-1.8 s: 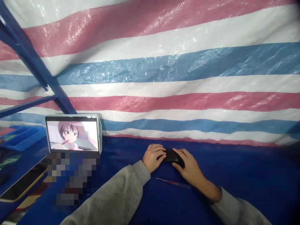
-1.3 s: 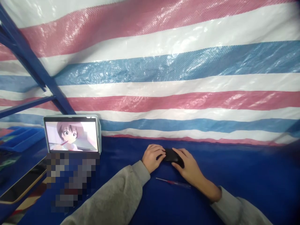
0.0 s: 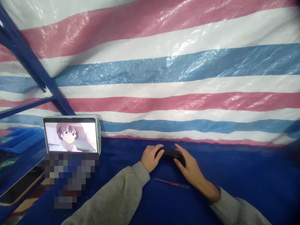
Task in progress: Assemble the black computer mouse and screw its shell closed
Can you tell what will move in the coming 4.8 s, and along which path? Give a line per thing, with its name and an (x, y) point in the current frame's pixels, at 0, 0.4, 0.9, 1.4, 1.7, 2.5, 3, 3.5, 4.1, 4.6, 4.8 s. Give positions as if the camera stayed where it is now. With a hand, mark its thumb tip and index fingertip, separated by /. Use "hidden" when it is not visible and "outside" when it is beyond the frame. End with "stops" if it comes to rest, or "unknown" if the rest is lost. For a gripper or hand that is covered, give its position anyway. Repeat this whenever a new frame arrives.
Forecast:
small screwdriver with clear and red handle: (174, 184) (174, 184) (176, 172) (184, 143) (184, 143) (184, 145) (183, 146) stops
left hand: (163, 151)/(164, 146) (167, 156)/(169, 147) (168, 158)/(170, 148) (168, 160)/(171, 150) (169, 160)/(171, 150) (170, 162)/(172, 151) stops
right hand: (177, 158)/(175, 145) (179, 155)/(177, 156) (181, 174)/(182, 177) (180, 138)/(184, 144) (180, 138)/(183, 143) (183, 141)/(183, 146) (182, 142)/(183, 146) (181, 139)/(181, 144) (186, 143)/(177, 139) (187, 142)/(178, 136) (184, 144)/(174, 138)

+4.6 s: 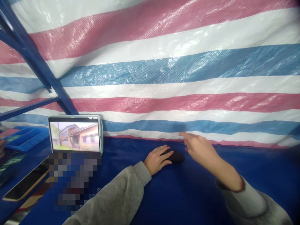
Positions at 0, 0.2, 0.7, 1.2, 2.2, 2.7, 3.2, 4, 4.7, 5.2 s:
right hand: (189, 142)/(179, 136) (186, 144)/(176, 139) (191, 141)/(187, 142) (187, 142)/(179, 140) (188, 143)/(177, 139) (186, 141)/(178, 135) (187, 141)/(179, 136) (186, 141)/(179, 137) stops

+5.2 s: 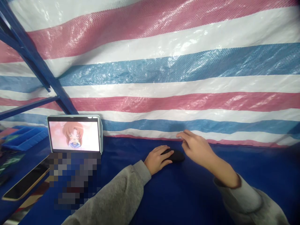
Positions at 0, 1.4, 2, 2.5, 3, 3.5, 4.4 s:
right hand: (185, 140)/(178, 137) (186, 141)/(177, 136) (187, 141)/(180, 138) (187, 140)/(181, 138) (187, 140)/(181, 139) (184, 139)/(179, 136) (183, 157)/(174, 153)

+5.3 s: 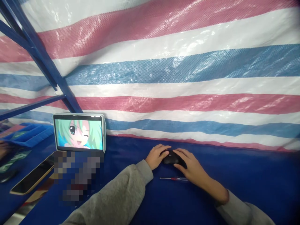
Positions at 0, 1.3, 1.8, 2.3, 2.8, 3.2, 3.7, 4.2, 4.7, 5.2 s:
black mouse top shell: (173, 157) (173, 149) (172, 149) (174, 148) (171, 144) stops
green and brown circuit board: hidden (172, 161) (172, 161) (174, 161) (175, 148) stops
left hand: (169, 152)/(172, 147) (165, 148)/(166, 141) (166, 151)/(166, 143) (171, 162)/(170, 156) (173, 151)/(172, 145) (170, 152)/(174, 144) (169, 152)/(175, 146) (173, 155)/(174, 143) stops
right hand: (176, 163)/(173, 151) (182, 154)/(180, 144) (183, 154)/(179, 151) (185, 153)/(182, 150) (180, 153)/(179, 144) (181, 153)/(182, 145) (181, 154)/(181, 146) (183, 153)/(181, 155) (182, 154)/(182, 145) (180, 155)/(180, 144)

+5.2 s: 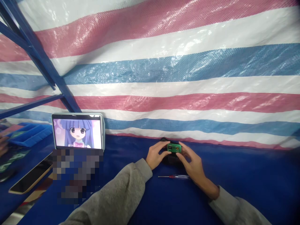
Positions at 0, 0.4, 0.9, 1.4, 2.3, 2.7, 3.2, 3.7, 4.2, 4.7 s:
black mouse top shell: (167, 141) (167, 141) (167, 141) (167, 141) (167, 141) (167, 141) (170, 146) (174, 146) (171, 152) (173, 156)
green and brown circuit board: (174, 148) (175, 148) (175, 149) (174, 154) (173, 159) (173, 159) (173, 158) (173, 158) hidden hidden
left hand: (172, 153)/(171, 143) (171, 153)/(171, 143) (172, 155)/(173, 144) (170, 156)/(170, 150) (170, 161)/(170, 156) (170, 160)/(170, 154) (170, 159)/(169, 154) (172, 157)/(167, 140) (173, 160)/(171, 143) (170, 167)/(171, 142)
right hand: (179, 154)/(179, 143) (178, 154)/(179, 145) (182, 151)/(181, 159) (186, 151)/(182, 156) (184, 152)/(181, 158) (185, 152)/(181, 157) (180, 151)/(178, 148) (186, 143)/(185, 146) (179, 159)/(172, 146) (178, 162)/(170, 150)

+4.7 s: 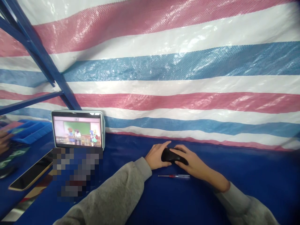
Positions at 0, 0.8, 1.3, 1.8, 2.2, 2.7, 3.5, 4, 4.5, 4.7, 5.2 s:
black computer mouse (base): (174, 160) (174, 160) (173, 155) (172, 152) stops
small screwdriver with clear and red handle: (175, 176) (175, 176) (175, 176) (175, 173) (177, 147) (177, 143) stops
left hand: (170, 166)/(171, 142) (171, 164)/(171, 143) (172, 161)/(174, 150) (167, 148)/(172, 146) (163, 144)/(168, 145) (168, 150)/(169, 149) (167, 150)/(168, 150) (169, 150)/(168, 151) (171, 153)/(169, 154) stops
right hand: (178, 161)/(170, 150) (179, 162)/(171, 149) (180, 150)/(179, 147) (186, 175)/(184, 173) (179, 143)/(179, 148) (183, 138)/(182, 141) stops

